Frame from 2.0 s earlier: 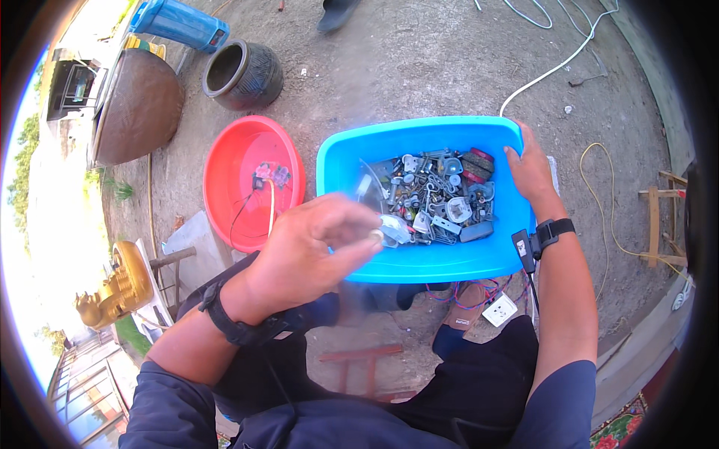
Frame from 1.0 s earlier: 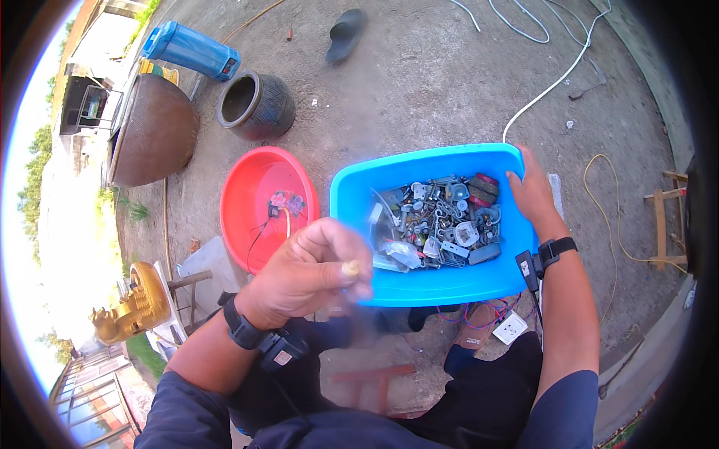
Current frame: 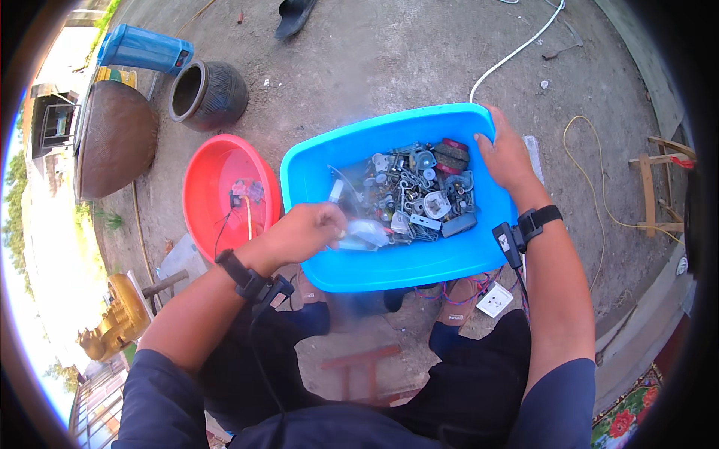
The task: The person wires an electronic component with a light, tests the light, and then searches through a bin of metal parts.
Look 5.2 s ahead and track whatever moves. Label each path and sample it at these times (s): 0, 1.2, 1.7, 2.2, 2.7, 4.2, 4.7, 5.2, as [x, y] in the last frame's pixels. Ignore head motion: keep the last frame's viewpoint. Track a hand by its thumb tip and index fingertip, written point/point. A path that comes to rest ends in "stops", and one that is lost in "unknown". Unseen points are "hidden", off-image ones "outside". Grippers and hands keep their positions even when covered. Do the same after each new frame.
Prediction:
left hand: [337, 231]/[344, 230] [363, 219]/[377, 202] [357, 201]/[359, 196] [381, 183]/[383, 169] [438, 202]/[446, 197] [414, 201]/[422, 196] [398, 195]/[400, 189] [347, 184]/[352, 180]

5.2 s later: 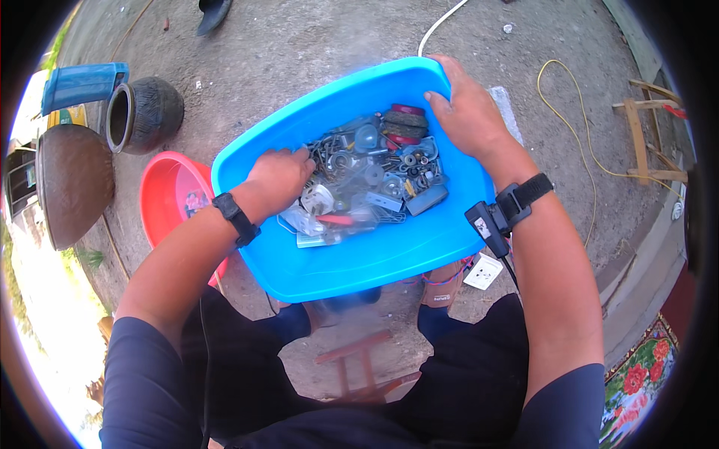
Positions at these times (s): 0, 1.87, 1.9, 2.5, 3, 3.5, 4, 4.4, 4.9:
left hand: [296, 177]/[302, 171] [345, 205]/[354, 196] [344, 206]/[353, 198] [305, 212]/[319, 207] [340, 203]/[349, 192] [386, 194]/[390, 178] [394, 199]/[408, 178] [395, 198]/[403, 187] [361, 186]/[379, 179]

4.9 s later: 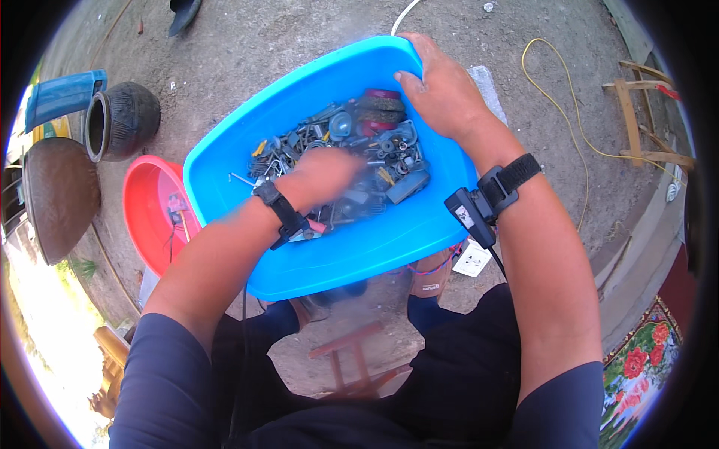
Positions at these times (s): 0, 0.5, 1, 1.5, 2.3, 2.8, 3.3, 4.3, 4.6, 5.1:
left hand: [339, 177]/[358, 168] [294, 153]/[303, 143] [345, 186]/[352, 178] [314, 179]/[316, 174] [382, 192]/[386, 177] [360, 180]/[353, 175] [401, 177]/[401, 174] [299, 147]/[294, 144] [291, 148]/[288, 145] [350, 170]/[343, 160]

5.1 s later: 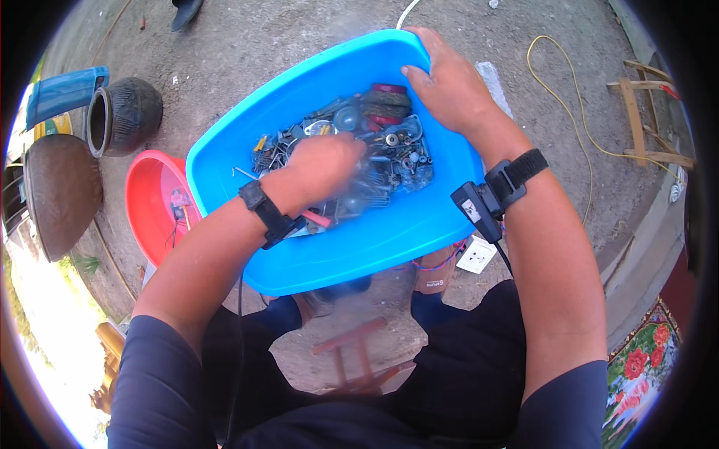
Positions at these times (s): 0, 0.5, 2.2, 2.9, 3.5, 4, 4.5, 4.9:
left hand: [355, 165]/[348, 154] [402, 192]/[414, 175] [378, 163]/[383, 154] [388, 197]/[390, 187] [379, 175]/[378, 159] [355, 207]/[355, 201] [350, 208]/[348, 205] [346, 207]/[347, 203]

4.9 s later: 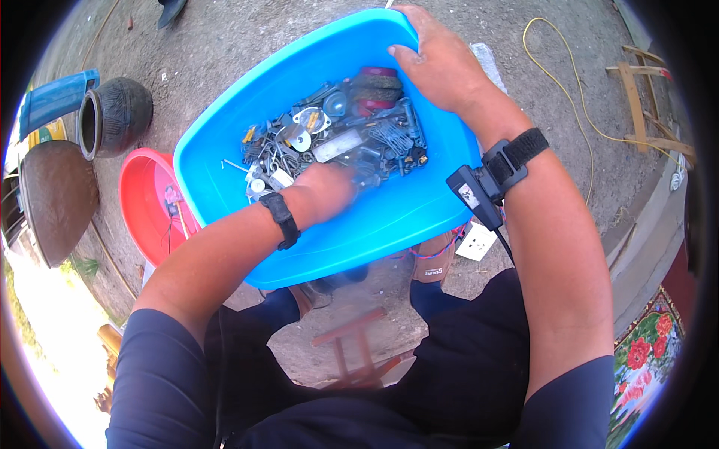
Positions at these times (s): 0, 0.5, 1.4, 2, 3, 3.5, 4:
small white rectangular block: [282, 178] [282, 178] [282, 178] hidden hidden hidden [364, 159]
left hand: [339, 195]/[341, 192] [335, 198]/[337, 193] [320, 214]/[325, 203] [323, 192]/[321, 184] [274, 203]/[287, 189] [281, 193]/[300, 175] [349, 175]/[353, 144]

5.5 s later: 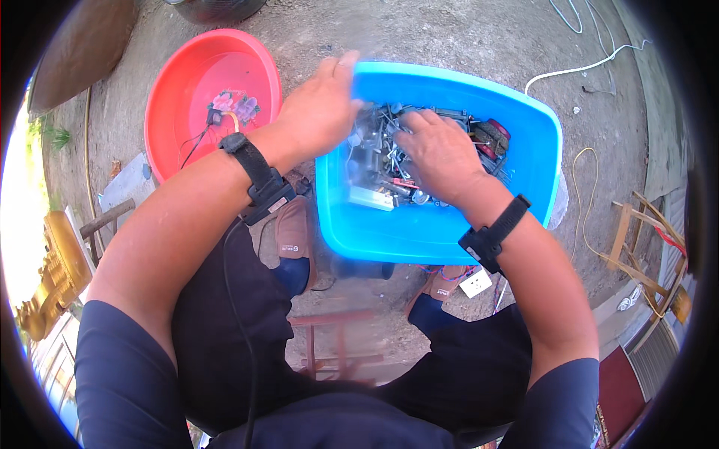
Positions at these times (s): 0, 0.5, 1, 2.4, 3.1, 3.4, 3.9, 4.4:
right hand: [412, 163]/[397, 139] [383, 157]/[368, 142] [437, 184]/[430, 183] [417, 173]/[416, 164] [446, 164]/[435, 152] [366, 157]/[361, 136] [373, 162]/[365, 141] [445, 187]/[435, 182]

